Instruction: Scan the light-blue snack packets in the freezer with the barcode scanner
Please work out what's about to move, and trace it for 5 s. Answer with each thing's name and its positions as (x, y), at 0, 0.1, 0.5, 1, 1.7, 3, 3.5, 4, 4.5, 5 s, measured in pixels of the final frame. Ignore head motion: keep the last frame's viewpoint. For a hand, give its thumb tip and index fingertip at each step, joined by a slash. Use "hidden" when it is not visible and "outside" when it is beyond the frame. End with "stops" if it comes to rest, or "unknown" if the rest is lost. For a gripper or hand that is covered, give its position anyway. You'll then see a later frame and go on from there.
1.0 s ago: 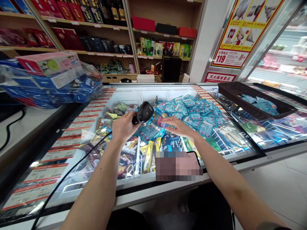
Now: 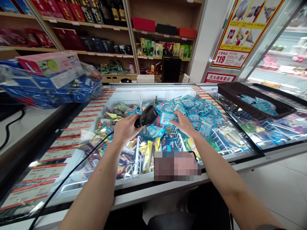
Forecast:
black corded barcode scanner: (147, 117) (149, 117) (150, 119) (152, 121) (155, 121) (152, 120) (147, 118) (121, 122) (124, 126) (134, 128)
light-blue snack packet: (167, 118) (171, 115) (170, 111) (171, 111) (171, 112) (191, 102) (193, 103) hidden hidden hidden
light-blue snack packet: hidden hidden hidden hidden hidden hidden hidden (128, 139) (128, 139) (149, 131)
left hand: (142, 124)/(141, 118) (143, 125)/(142, 119) (143, 126)/(144, 120) (144, 128)/(146, 120) (147, 129)/(148, 121) (146, 128)/(145, 121) (141, 126)/(140, 119) (118, 132)/(115, 123) (117, 136)/(117, 126) (125, 136)/(126, 128)
right hand: (170, 122)/(172, 114) (174, 117)/(175, 112) (176, 115)/(177, 111) (176, 114)/(177, 111) (176, 114)/(176, 111) (191, 106)/(196, 101) (187, 109)/(187, 105) (160, 129)/(153, 124) (157, 132)/(156, 132) (158, 133)/(159, 120)

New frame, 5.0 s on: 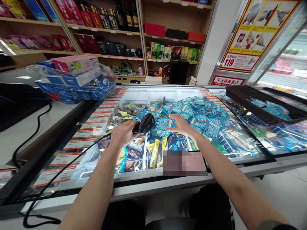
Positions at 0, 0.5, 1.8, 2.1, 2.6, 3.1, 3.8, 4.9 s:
black corded barcode scanner: (145, 124) (150, 123) (158, 126) (158, 125) (158, 124) (159, 124) (148, 123) (134, 118)
light-blue snack packet: (165, 124) (178, 113) (178, 115) (178, 116) (178, 113) (181, 112) (186, 115) hidden
left hand: (137, 131)/(139, 124) (141, 131)/(144, 123) (149, 132)/(152, 125) (150, 131)/(152, 124) (150, 131)/(152, 124) (151, 131)/(153, 124) (139, 130)/(141, 123) (129, 127)/(128, 119)
right hand: (167, 131)/(169, 118) (182, 110)/(181, 106) (179, 115)/(175, 108) (179, 115)/(174, 108) (181, 113)/(178, 106) (184, 112)/(181, 105) (181, 118)/(180, 115) (157, 124)/(152, 121)

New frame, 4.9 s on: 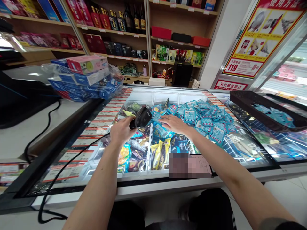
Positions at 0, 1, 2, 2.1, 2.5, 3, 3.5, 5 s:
black corded barcode scanner: (141, 118) (154, 124) (161, 126) (161, 126) (161, 125) (153, 122) (143, 119) (135, 116)
light-blue snack packet: (156, 117) (172, 114) (174, 112) (174, 112) (174, 111) (179, 111) (182, 111) hidden
left hand: (137, 127)/(136, 119) (146, 131)/(148, 123) (154, 133)/(155, 125) (153, 132)/(155, 125) (153, 132)/(154, 126) (146, 129)/(146, 123) (138, 127)/(137, 120) (132, 125)/(129, 119)
right hand: (164, 125)/(158, 122) (177, 114)/(180, 115) stops

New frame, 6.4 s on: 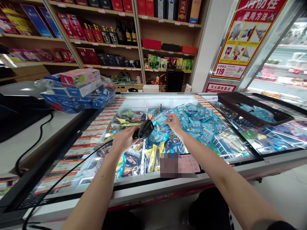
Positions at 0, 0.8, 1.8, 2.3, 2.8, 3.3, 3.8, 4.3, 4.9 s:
black corded barcode scanner: (144, 130) (160, 124) (162, 126) (160, 124) (153, 121) (152, 121) (152, 121) (154, 122) (158, 123)
light-blue snack packet: (162, 119) (182, 114) (177, 115) (184, 114) (189, 115) hidden hidden hidden hidden
light-blue snack packet: hidden hidden hidden hidden hidden hidden (167, 125) (174, 118) (176, 115)
left hand: (137, 137)/(139, 129) (154, 130)/(154, 125) (156, 131)/(155, 127) (154, 131)/(154, 125) (149, 128)/(148, 122) (148, 127)/(145, 121) (148, 128)/(147, 122) (150, 129)/(149, 122) (153, 130)/(153, 124)
right hand: (165, 121)/(167, 115) (188, 116)/(188, 112) (185, 117)/(183, 113) (189, 115)/(188, 112) (188, 118)/(191, 113) (179, 122)/(175, 119) (170, 130)/(170, 123) (179, 120)/(178, 117) (182, 118)/(182, 115)

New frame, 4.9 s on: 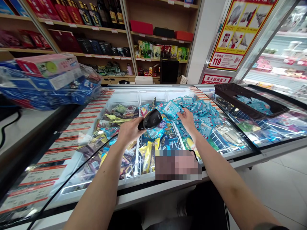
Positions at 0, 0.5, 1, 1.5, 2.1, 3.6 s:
light-blue snack packet: (171, 110) (171, 110) (171, 109) (172, 109) (176, 105) (189, 106)
right hand: (178, 113)/(178, 110) (178, 113)/(178, 110) (178, 113)/(178, 110) (177, 113)/(178, 110) (181, 111)/(184, 104) (188, 110)/(192, 103)

